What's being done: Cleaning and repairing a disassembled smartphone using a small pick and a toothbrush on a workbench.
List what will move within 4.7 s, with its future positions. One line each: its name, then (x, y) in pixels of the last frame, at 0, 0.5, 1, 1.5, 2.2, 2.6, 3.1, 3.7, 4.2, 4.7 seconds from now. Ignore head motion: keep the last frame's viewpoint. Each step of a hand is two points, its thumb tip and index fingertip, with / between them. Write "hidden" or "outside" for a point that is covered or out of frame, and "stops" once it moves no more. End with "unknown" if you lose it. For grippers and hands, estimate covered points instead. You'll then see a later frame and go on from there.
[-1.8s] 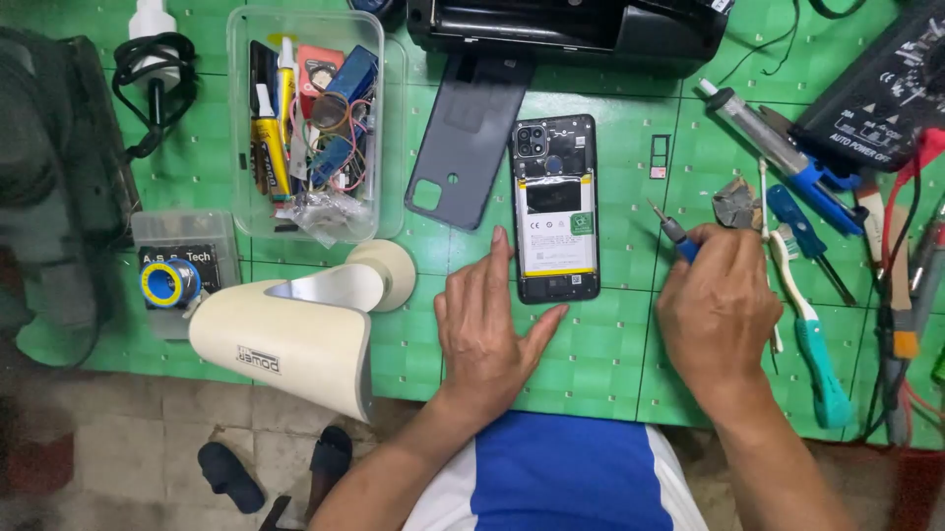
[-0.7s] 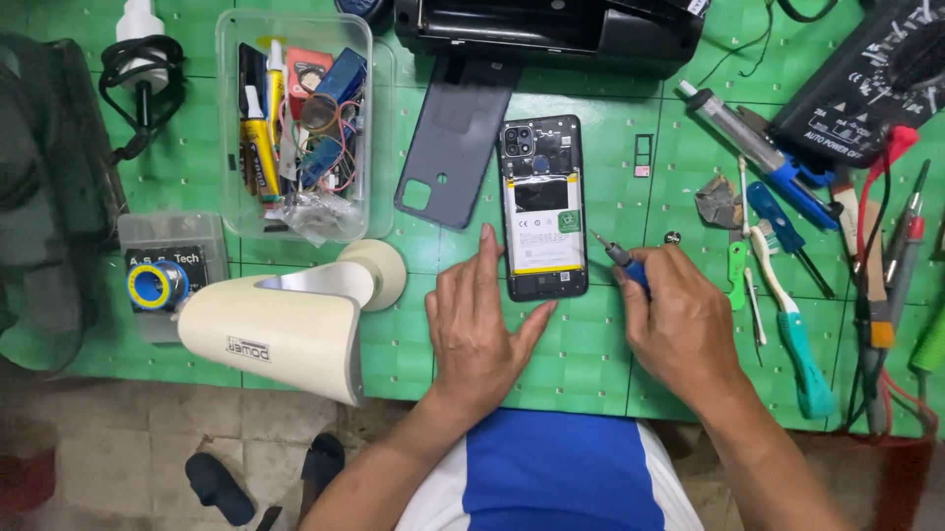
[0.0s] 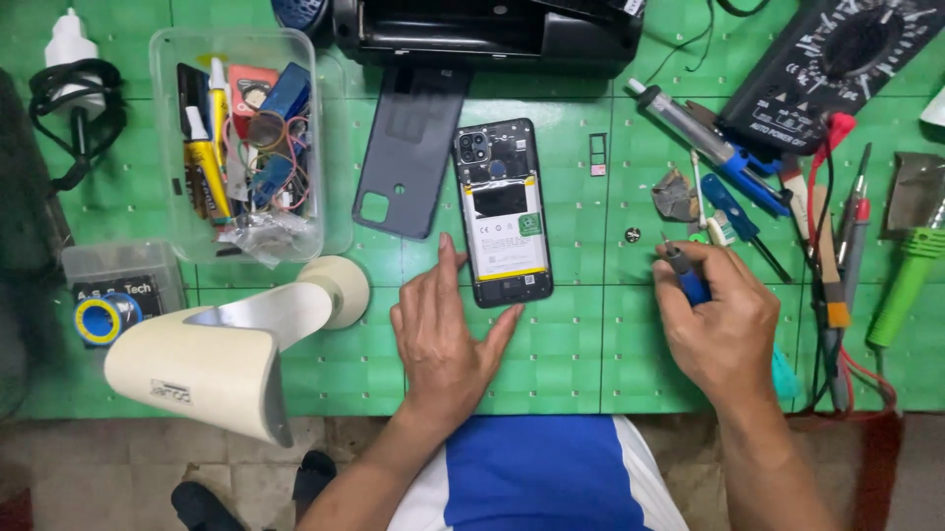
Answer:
blue precision screwdriver: (690, 280) (661, 254) (654, 244) (648, 233) (661, 244) (605, 260) (666, 276) (645, 290) (638, 287) (649, 286)
left hand: (521, 301)/(443, 244) (522, 300)/(444, 244) (520, 299)/(444, 244) (520, 300)/(444, 244) (522, 299)/(444, 244) (521, 301)/(443, 245) (519, 303)/(440, 246) (494, 298)/(438, 255) (480, 306)/(449, 266) (479, 310)/(458, 285)
right hand: (665, 267)/(669, 251) (634, 242)/(644, 233) (640, 244)/(653, 235) (638, 241)/(657, 230) (642, 248)/(657, 242) (587, 264)/(598, 256) (644, 281)/(655, 244) (650, 290)/(640, 275) stops

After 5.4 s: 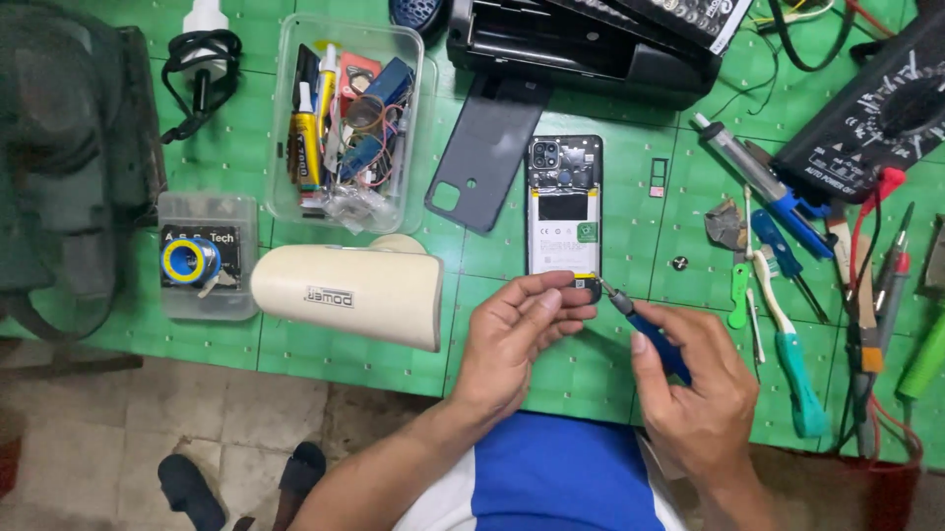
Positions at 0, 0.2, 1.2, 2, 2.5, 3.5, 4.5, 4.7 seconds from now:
blue precision screwdriver: (650, 333) (624, 341) (621, 352) (620, 351) (642, 353) (633, 313) (577, 304) (576, 304)
left hand: (557, 298)/(570, 281) (547, 292)/(565, 281) (551, 304)/(561, 308) (554, 307)/(563, 309) (560, 312)/(566, 309) (567, 356)/(556, 314) (564, 348)/(552, 301) (564, 348)/(549, 301)
right hand: (641, 335)/(642, 307) (613, 338)/(615, 317) (620, 358)/(615, 333) (627, 356)/(618, 334) (645, 356)/(618, 340) (652, 323)/(624, 312) (619, 319)/(621, 337) (640, 307)/(607, 309)

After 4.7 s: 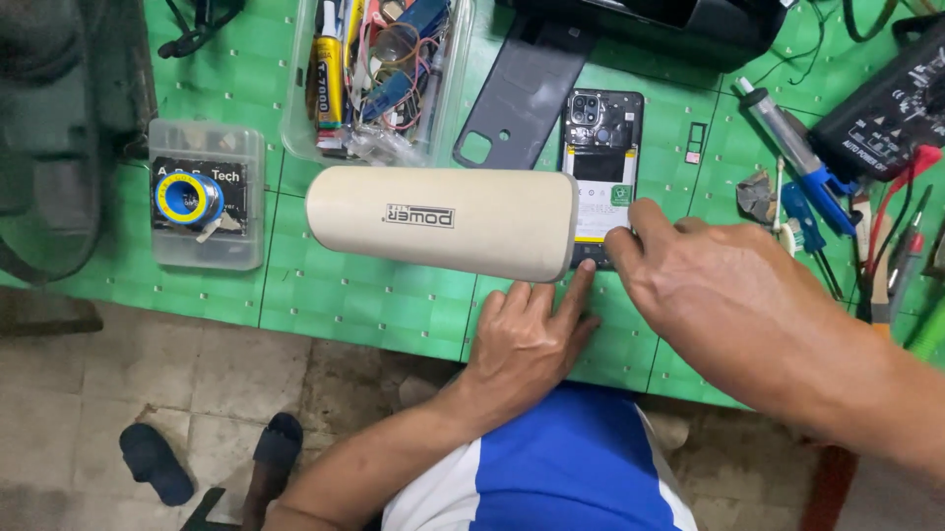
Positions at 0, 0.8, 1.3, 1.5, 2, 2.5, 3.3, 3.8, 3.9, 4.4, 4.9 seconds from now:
blue precision screwdriver: (620, 267) (615, 266) (624, 264) (627, 263) hidden hidden hidden hidden hidden hidden (729, 315)
left hand: (597, 313)/(588, 264) (594, 313)/(589, 264) (593, 313)/(589, 263) (594, 313)/(590, 263) (579, 313)/(565, 289) (579, 306)/(569, 289) (581, 305)/(569, 288) (581, 304)/(569, 285) (582, 305)/(570, 285) (578, 305)/(566, 272) (582, 297)/(564, 259)
right hand: (689, 271)/(655, 272) (616, 266)/(667, 288) (660, 264)/(665, 279) (699, 265)/(671, 265) (644, 267)/(693, 290) (638, 274)/(664, 254) (683, 278)/(660, 273) (678, 275)/(656, 280) (664, 277)/(656, 293) (695, 270)/(686, 281) (732, 317)/(728, 303)

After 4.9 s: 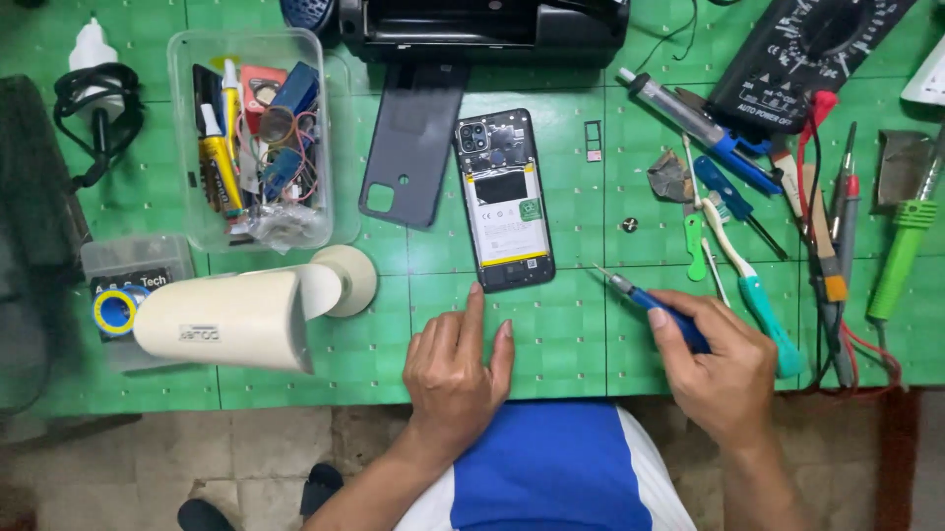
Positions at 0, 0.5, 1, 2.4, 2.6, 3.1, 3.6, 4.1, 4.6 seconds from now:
blue precision screwdriver: (657, 308) (650, 302) (647, 304) (599, 356) (597, 356) (595, 361) (592, 349) (604, 295) (589, 265)
left hand: (506, 321)/(479, 288) (513, 323)/(498, 289) (510, 322)/(496, 291) (511, 313)/(522, 314) (508, 313)/(519, 316) (508, 317)/(515, 313) (516, 313)/(522, 307) (512, 329)/(506, 304) (524, 327)/(516, 287)
right hand: (659, 310)/(655, 295) (647, 304)/(648, 288) (644, 306)/(647, 291) (600, 359)/(593, 343) (599, 359)/(592, 343) (592, 362)/(587, 345) (595, 357)/(591, 336) (624, 307)/(620, 296) (610, 269)/(572, 269)

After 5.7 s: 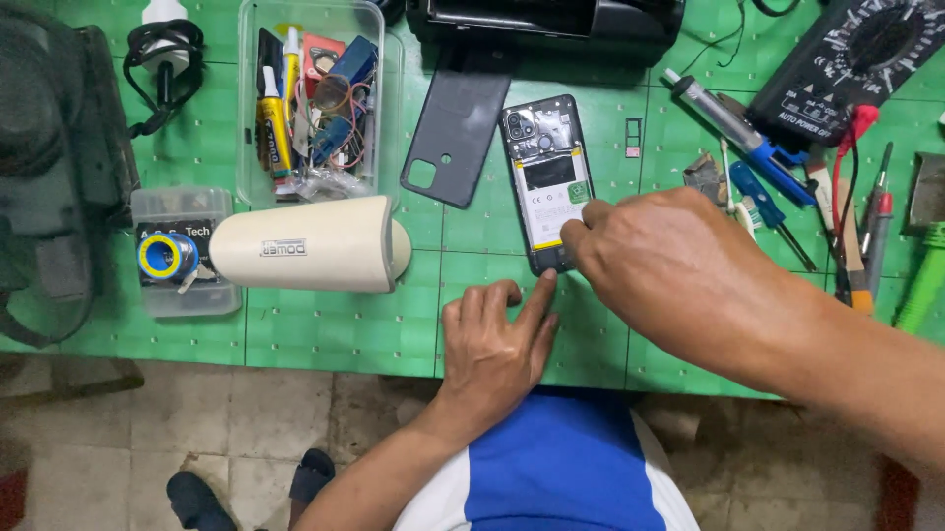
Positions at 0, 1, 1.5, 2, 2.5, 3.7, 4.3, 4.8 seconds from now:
cream desk lamp: (307, 243) (307, 243) (307, 243) (333, 243) (184, 241) stops
left hand: (552, 311)/(553, 274) (550, 312)/(550, 273) (530, 318)/(526, 304) (399, 265)/(335, 241) (326, 247)/(247, 242) (561, 316)/(544, 269) stops
right hand: (629, 247)/(618, 266) (629, 255)/(605, 263) (571, 265)/(608, 256) (580, 275)/(604, 234) (647, 251)/(603, 248) (593, 295)/(607, 247) (637, 242)/(629, 270) (632, 259)/(609, 262)

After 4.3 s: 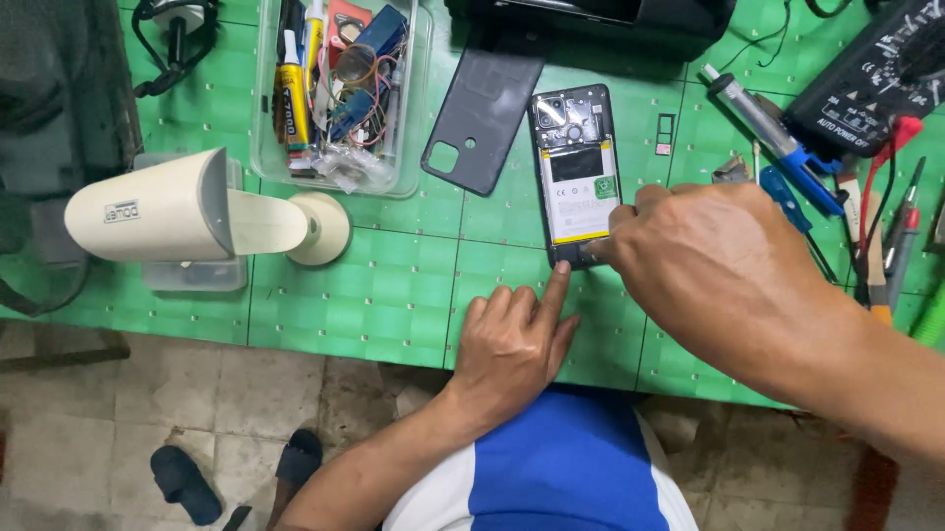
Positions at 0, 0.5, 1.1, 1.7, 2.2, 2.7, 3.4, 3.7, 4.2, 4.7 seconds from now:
small round magnet with screws: hidden hidden hidden hidden (688, 224) (688, 224) (688, 224) (707, 187) (706, 170) (706, 170)
left hand: (578, 313)/(566, 266) (575, 315)/(566, 264) (577, 313)/(565, 263) (577, 313)/(566, 265) (576, 316)/(567, 266) (566, 309)/(561, 276) (569, 304)/(564, 273) (573, 302)/(566, 269) (507, 257)/(501, 226) (531, 200)/(539, 175)
right hand: (666, 242)/(656, 270) (659, 258)/(636, 260) (656, 260)/(632, 266) (646, 258)/(635, 274) (734, 255)/(740, 212) (732, 251)/(743, 230) (693, 234)/(714, 213) (714, 184)/(728, 177) (548, 246)/(610, 182) (578, 253)/(630, 178)

